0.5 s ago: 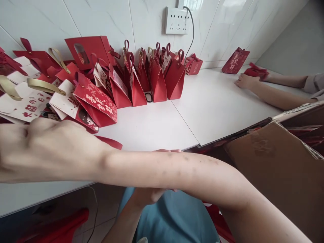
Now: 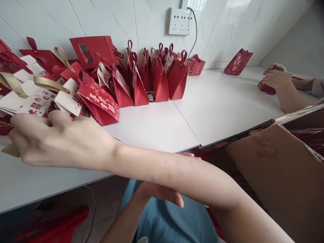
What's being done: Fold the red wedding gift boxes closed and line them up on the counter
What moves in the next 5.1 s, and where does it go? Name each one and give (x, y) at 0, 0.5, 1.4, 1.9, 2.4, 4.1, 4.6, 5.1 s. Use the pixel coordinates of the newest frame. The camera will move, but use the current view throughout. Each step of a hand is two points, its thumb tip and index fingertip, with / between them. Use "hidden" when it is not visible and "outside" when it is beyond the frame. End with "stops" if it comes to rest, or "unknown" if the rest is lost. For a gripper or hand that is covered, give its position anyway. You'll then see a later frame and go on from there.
red gift box with window and gold loop handle: hidden (55, 145) (70, 155) (73, 158) (84, 149) (133, 110) (130, 116) (130, 115)
left hand: (183, 204)/(191, 156) (189, 202)/(187, 172) (156, 201)/(175, 159) (175, 154)/(170, 164) (163, 147)/(159, 152) (132, 122)/(140, 126) (127, 110)/(129, 97) (125, 109)/(130, 96)

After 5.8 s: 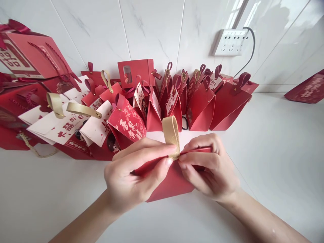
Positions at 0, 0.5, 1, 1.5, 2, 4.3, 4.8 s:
red gift box with window and gold loop handle: (173, 178) (173, 178) (172, 178) (173, 179) (172, 179) (178, 176) (173, 187)
right hand: (183, 157)/(179, 162) (182, 156)/(180, 156) (182, 154)/(180, 159) (183, 155)/(180, 160) (183, 154)/(180, 159) (172, 157)/(182, 159) (181, 155)/(185, 164)

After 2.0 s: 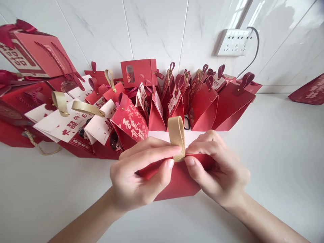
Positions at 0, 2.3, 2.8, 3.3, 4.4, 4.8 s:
red gift box with window and gold loop handle: (177, 178) (182, 176) (178, 186) stops
right hand: (187, 154)/(184, 158) (176, 157)/(186, 158) (185, 154)/(190, 163) (187, 155)/(192, 164) (185, 155)/(189, 164) (190, 157)/(189, 164)

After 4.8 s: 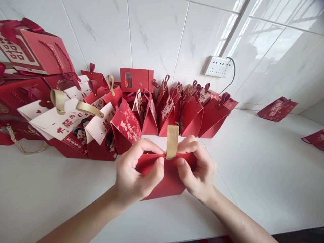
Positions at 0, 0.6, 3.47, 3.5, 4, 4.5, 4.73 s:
red gift box with window and gold loop handle: (169, 178) (167, 178) outside outside hidden hidden hidden
left hand: (162, 156)/(164, 157) (163, 155)/(162, 157) (265, 213)/(244, 201) (265, 213)/(244, 201) unknown
right hand: (178, 156)/(178, 161) (178, 156)/(178, 160) (287, 240)/(300, 231) outside unknown

